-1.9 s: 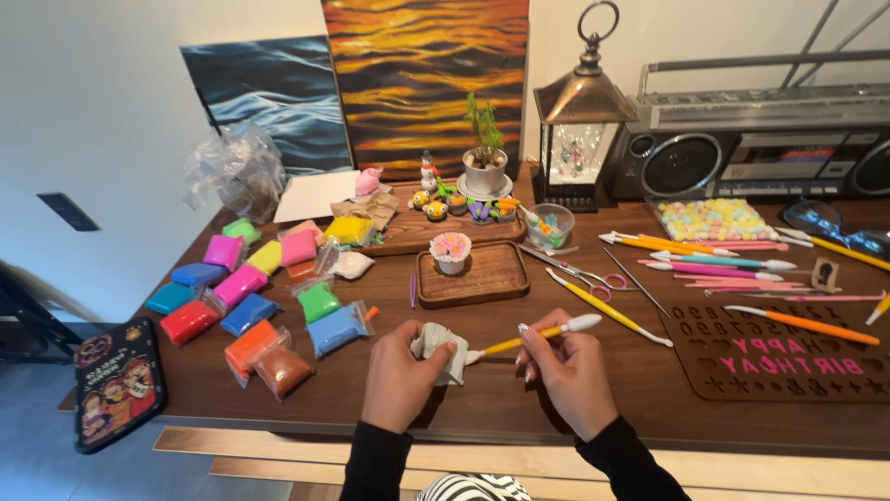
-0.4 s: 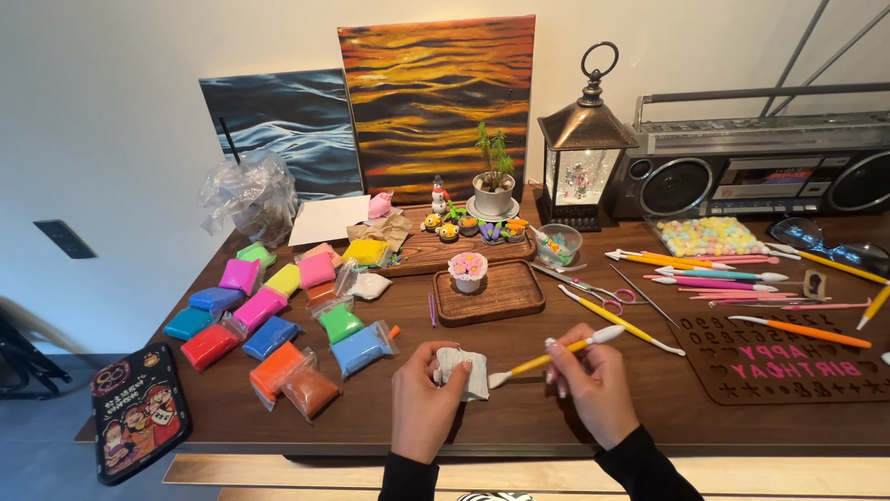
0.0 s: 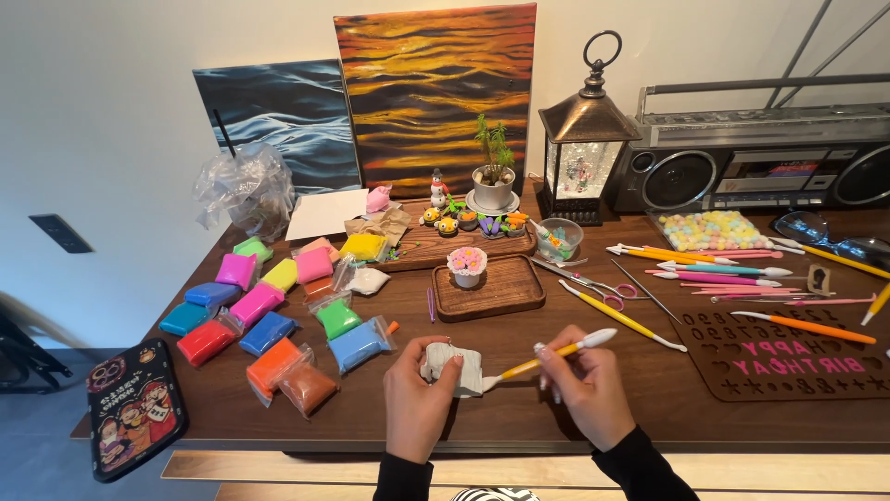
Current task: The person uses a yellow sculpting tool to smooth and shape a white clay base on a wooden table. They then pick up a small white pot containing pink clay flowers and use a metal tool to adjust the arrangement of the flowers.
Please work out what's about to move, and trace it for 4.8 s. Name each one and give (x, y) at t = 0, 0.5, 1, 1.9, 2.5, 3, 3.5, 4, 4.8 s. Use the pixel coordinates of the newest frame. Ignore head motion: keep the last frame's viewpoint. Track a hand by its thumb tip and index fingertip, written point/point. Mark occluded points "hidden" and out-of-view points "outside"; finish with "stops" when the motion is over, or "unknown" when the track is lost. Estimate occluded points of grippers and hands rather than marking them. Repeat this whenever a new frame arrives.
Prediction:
white textured clay sheet: (452, 367) (448, 368) (447, 368) (442, 367) (434, 368) (433, 367) (433, 367) (432, 368) (425, 365)
yellow sculpting tool with flat white blade: (548, 359) (554, 360) (547, 357) (555, 347) (543, 355) (541, 358) (538, 365) (535, 349) (525, 357)
left hand: (457, 358)/(450, 348) (453, 358)/(446, 346) (447, 358)/(442, 343) (450, 357)/(434, 341) (437, 356)/(421, 340) (439, 357)/(418, 342) (436, 355)/(418, 339) (435, 356)/(417, 341) (426, 353)/(407, 337)
right hand: (539, 352)/(545, 370) (545, 351)/(552, 370) (539, 349)/(544, 364) (548, 338)/(553, 355) (533, 348)/(538, 361) (532, 351)/(535, 363) (527, 359)/(532, 378) (526, 347)/(526, 356) (514, 353)/(521, 367)

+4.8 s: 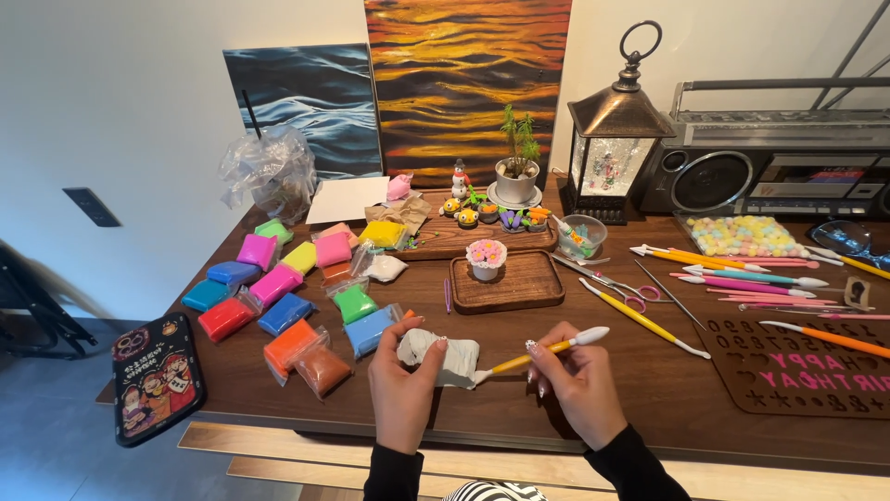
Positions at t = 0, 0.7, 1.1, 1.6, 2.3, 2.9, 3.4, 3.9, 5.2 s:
white textured clay sheet: (439, 355) (431, 355) (429, 355) (426, 353) (420, 351) (412, 350) (407, 350) (394, 349) (387, 347)
yellow sculpting tool with flat white blade: (541, 354) (555, 350) (538, 344) (542, 348) (519, 355) (529, 339) (513, 346) (509, 354) (504, 343)
left hand: (441, 343)/(423, 326) (430, 340)/(413, 321) (429, 340)/(413, 322) (425, 338)/(409, 320) (413, 336)/(396, 319) (403, 335)/(384, 319) (397, 335)/(377, 319) (380, 334)/(361, 320) (371, 331)/(354, 316)
right hand: (531, 348)/(537, 363) (546, 339)/(552, 361) (526, 339)/(528, 351) (534, 337)/(542, 356) (505, 351)/(511, 366) (519, 333)/(520, 346) (499, 340)/(504, 356) (496, 348)/(502, 364) (497, 337)/(496, 348)

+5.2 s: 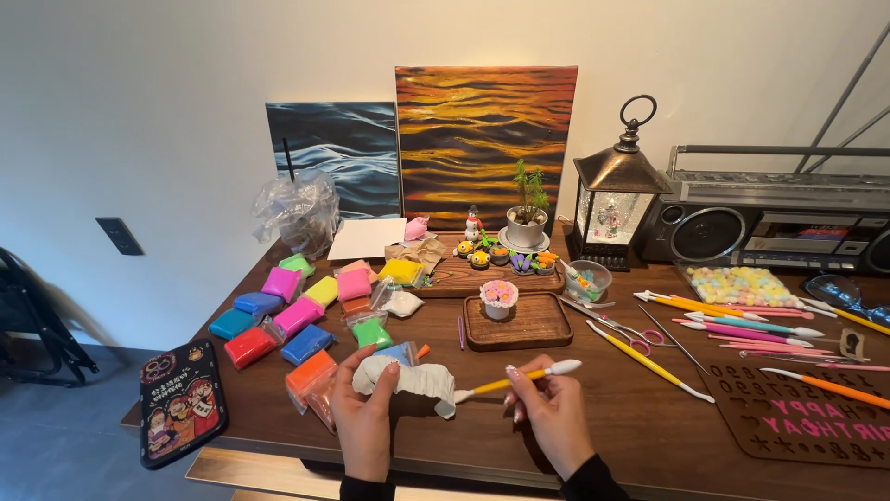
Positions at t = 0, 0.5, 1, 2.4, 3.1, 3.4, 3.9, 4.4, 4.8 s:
white textured clay sheet: (407, 380) (407, 379) (411, 365) (510, 380) (505, 388) (508, 380) (512, 350) (508, 318) (513, 316)
yellow sculpting tool with flat white blade: (517, 380) (509, 381) (561, 363) (621, 403) stops
left hand: (393, 364)/(377, 349) (392, 362)/(375, 349) (402, 350)/(383, 333) (480, 363)/(478, 340) (460, 394)/(469, 359) (464, 382)/(473, 361) (476, 354)/(474, 336) (476, 335)/(479, 312) (488, 325)/(482, 309)
right hand: (511, 375)/(510, 385) (501, 377)/(500, 389) (565, 332)/(565, 354) (562, 368)/(550, 376) (555, 392)/(546, 381) (555, 384)/(549, 368) (547, 364)/(546, 347) (540, 323)/(535, 310) (537, 326)/(531, 311)

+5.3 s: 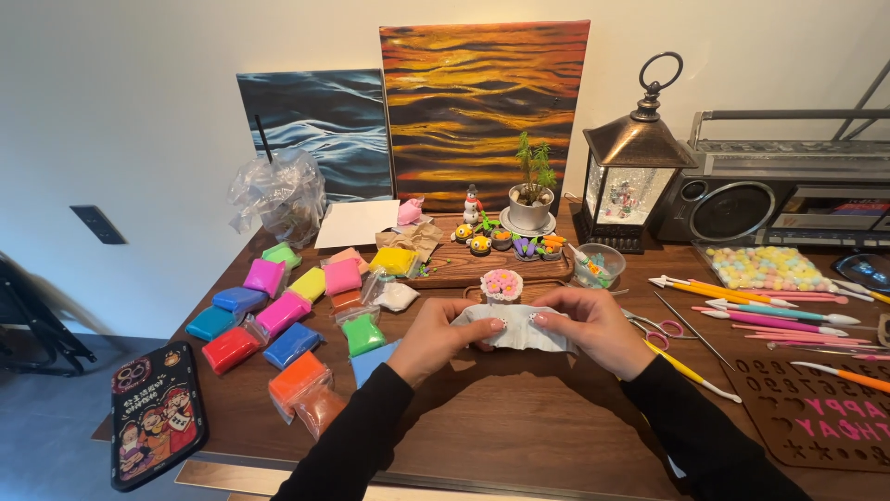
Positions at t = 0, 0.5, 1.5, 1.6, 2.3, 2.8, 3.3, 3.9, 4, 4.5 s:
white textured clay sheet: (515, 327) (523, 356) (526, 368) (523, 362) (515, 326) (506, 312) (499, 312) (524, 293) (534, 289) (543, 297)
small white pot of pink clay flowers: (502, 288) (502, 288) (502, 288) (502, 288) (502, 288) (502, 288) (501, 285) (507, 257) (521, 251) (535, 259)
left hand: (504, 328)/(501, 323) (514, 340)/(512, 337) (513, 349)/(506, 345) (511, 343)/(504, 339) (509, 346)/(503, 324) (499, 323)/(487, 316) (478, 303)/(493, 248) (510, 283)/(512, 232) (523, 279)/(520, 222) (536, 286)/(531, 220)
right hand: (535, 321)/(527, 310) (529, 348)/(519, 336) (521, 369)/(525, 370) (524, 364)/(524, 364) (528, 335)/(529, 328) (524, 316)/(520, 305) (521, 313)/(517, 303) (541, 291)/(540, 287) (549, 286)/(548, 276) (556, 287)/(563, 275)

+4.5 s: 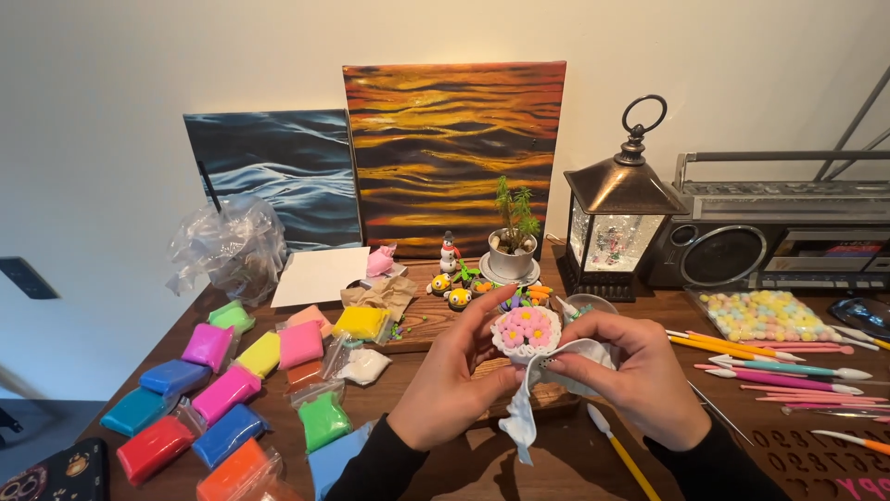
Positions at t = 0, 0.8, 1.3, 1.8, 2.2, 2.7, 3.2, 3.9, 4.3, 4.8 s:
white textured clay sheet: (537, 376) (547, 413) (561, 357) (549, 360) (550, 368) (559, 361) (554, 364) stops
small white pot of pink clay flowers: (527, 337) (544, 368) (568, 318) (563, 323) (562, 333) (575, 323) (570, 326) stops
left hand: (530, 372)/(520, 288) (532, 402)/(535, 304) (580, 412)/(526, 327) (532, 350)/(526, 356) (536, 355)/(527, 357) (509, 337)/(514, 339) (513, 343)/(519, 340) (517, 350)/(519, 343) (526, 360)/(517, 349) (510, 350)/(513, 344)
right hand: (551, 364)/(558, 348) (556, 408)/(533, 333) (567, 356)/(569, 298) (567, 356)/(560, 299) (574, 372)/(558, 307) (594, 362)/(565, 307) (589, 363)/(559, 309) stops

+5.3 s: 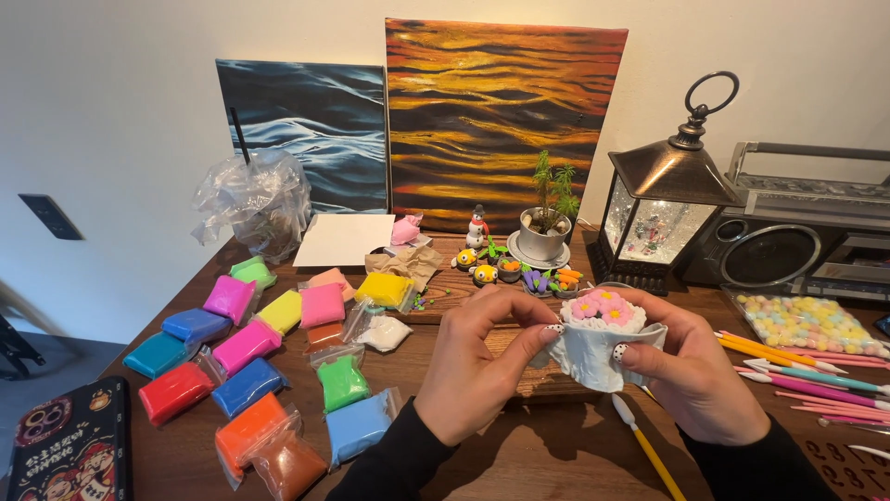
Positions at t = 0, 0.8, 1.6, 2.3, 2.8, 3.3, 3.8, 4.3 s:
white textured clay sheet: (594, 355) (596, 352) (608, 385) (610, 387) (611, 381) (610, 384) (612, 337) (585, 349)
small white pot of pink clay flowers: (604, 316) (605, 315) (619, 348) (622, 351) (620, 346) (615, 351) (617, 309) (586, 319)
left hand: (554, 327)/(552, 327) (552, 329)/(543, 301) (579, 380)/(554, 369) (572, 356)/(555, 343) (563, 339)/(570, 330) (563, 335)/(543, 311) (588, 350)/(577, 310) (566, 342)/(575, 297)
right hand: (622, 355)/(594, 294) (622, 356)/(596, 292) (645, 399)/(593, 311) (647, 403)/(594, 309) (641, 392)/(603, 298) (635, 396)/(600, 303) (617, 349)/(622, 271) (581, 359)/(608, 273)

